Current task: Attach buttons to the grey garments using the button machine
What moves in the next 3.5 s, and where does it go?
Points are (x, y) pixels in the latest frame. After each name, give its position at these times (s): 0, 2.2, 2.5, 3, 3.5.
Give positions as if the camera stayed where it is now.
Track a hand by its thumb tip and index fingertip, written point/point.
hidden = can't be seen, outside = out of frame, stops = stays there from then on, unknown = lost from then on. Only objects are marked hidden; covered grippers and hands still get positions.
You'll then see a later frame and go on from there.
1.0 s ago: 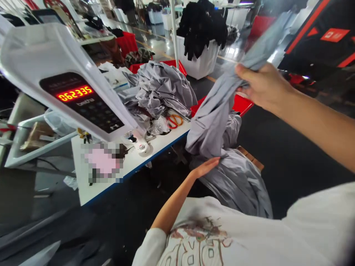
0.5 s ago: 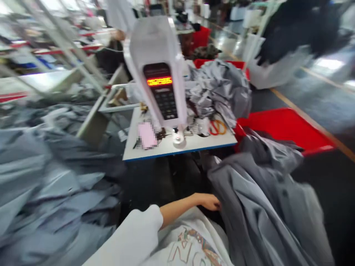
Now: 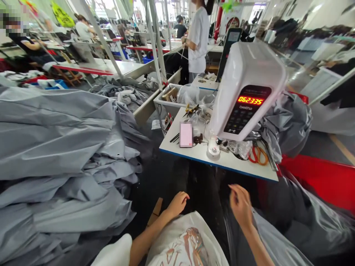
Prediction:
grey garment: (272, 244) (275, 252) outside outside outside
left hand: (186, 199)/(191, 201) (191, 160)/(190, 152) (225, 200)/(227, 200) (252, 235)/(253, 238) (250, 219)/(250, 215)

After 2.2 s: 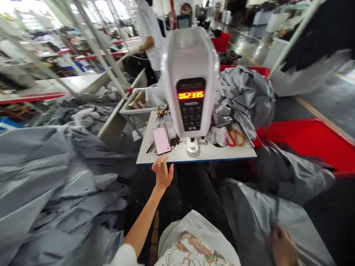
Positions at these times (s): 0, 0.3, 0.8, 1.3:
grey garment: (269, 222) (292, 248) (282, 252) (272, 245)
left hand: (171, 166)/(168, 158) (214, 193)/(217, 192) (248, 213)/(250, 214) (243, 200)/(242, 196)
right hand: (273, 229)/(264, 222) (249, 225)/(243, 221) (295, 246)/(297, 241) (293, 255)/(285, 249)

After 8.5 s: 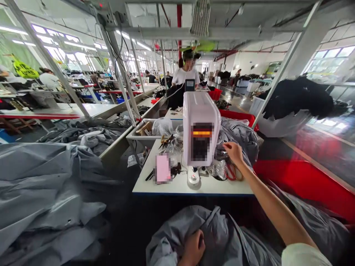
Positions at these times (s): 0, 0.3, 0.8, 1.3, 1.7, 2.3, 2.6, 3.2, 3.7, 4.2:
grey garment: (208, 236) (206, 257) (217, 265) (215, 262) outside (210, 259) (196, 261) (203, 251) (207, 253) (196, 221)
small metal button: (224, 145) (204, 173) (194, 177) (193, 179) (193, 178) (193, 178) (193, 178) (193, 178) (193, 178) hidden
left hand: (207, 241)/(209, 240) (203, 244)/(205, 241) (204, 243)/(207, 240) (202, 242)/(204, 239) (199, 251)/(193, 237) (146, 205)/(146, 205) (105, 222)/(102, 229) (176, 234)/(173, 212) (189, 219)/(189, 223) (187, 180)/(182, 188)
right hand: (224, 147)/(222, 146) (205, 175)/(203, 175) (196, 179)/(192, 178) (198, 186)/(191, 177) (223, 209)/(219, 196) outside outside (218, 228)/(215, 229) (215, 233)/(212, 225) (199, 179)/(200, 184)

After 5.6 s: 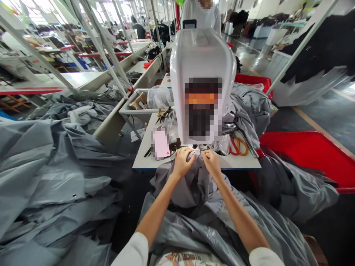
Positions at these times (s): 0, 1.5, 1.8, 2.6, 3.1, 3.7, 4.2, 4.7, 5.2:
grey garment: (200, 196) (205, 197) (200, 198) (197, 200) (196, 202) (199, 202) (199, 199) (205, 198) (205, 198)
right hand: (203, 153)/(201, 155) (230, 142)/(228, 141) (212, 155)/(211, 154) (194, 154)/(190, 151) (196, 154)/(192, 152) (196, 152)/(194, 150) (193, 152)/(194, 152) (213, 145)/(211, 146) (212, 143)/(211, 143)

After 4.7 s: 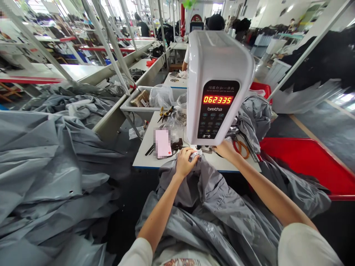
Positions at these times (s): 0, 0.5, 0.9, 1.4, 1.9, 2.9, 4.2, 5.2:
grey garment: (206, 199) (206, 199) (207, 198) (207, 200) (204, 198) (203, 200) (198, 200) (197, 199)
right hand: (216, 147)/(213, 147) (214, 145)/(214, 145) (216, 146)/(216, 147) (211, 146)/(210, 144) (199, 151)/(198, 153) (199, 159)/(192, 154) (202, 150)/(203, 156) (202, 149)/(200, 152)

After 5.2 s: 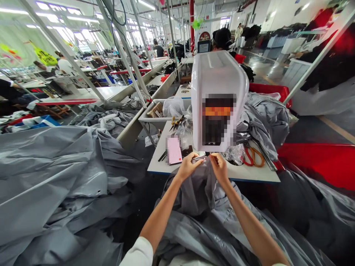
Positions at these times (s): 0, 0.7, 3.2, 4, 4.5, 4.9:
grey garment: (206, 207) (217, 224) hidden (218, 214) (213, 218) (209, 222)
small metal button: hidden hidden hidden (240, 132) (206, 159) (205, 159)
left hand: (203, 160)/(199, 160) (201, 200)/(208, 197) unknown
right hand: (211, 156)/(209, 159) (213, 202)/(210, 202) (234, 138)/(236, 136) (241, 134)/(239, 132) (207, 160)/(206, 160) (207, 162)/(205, 158)

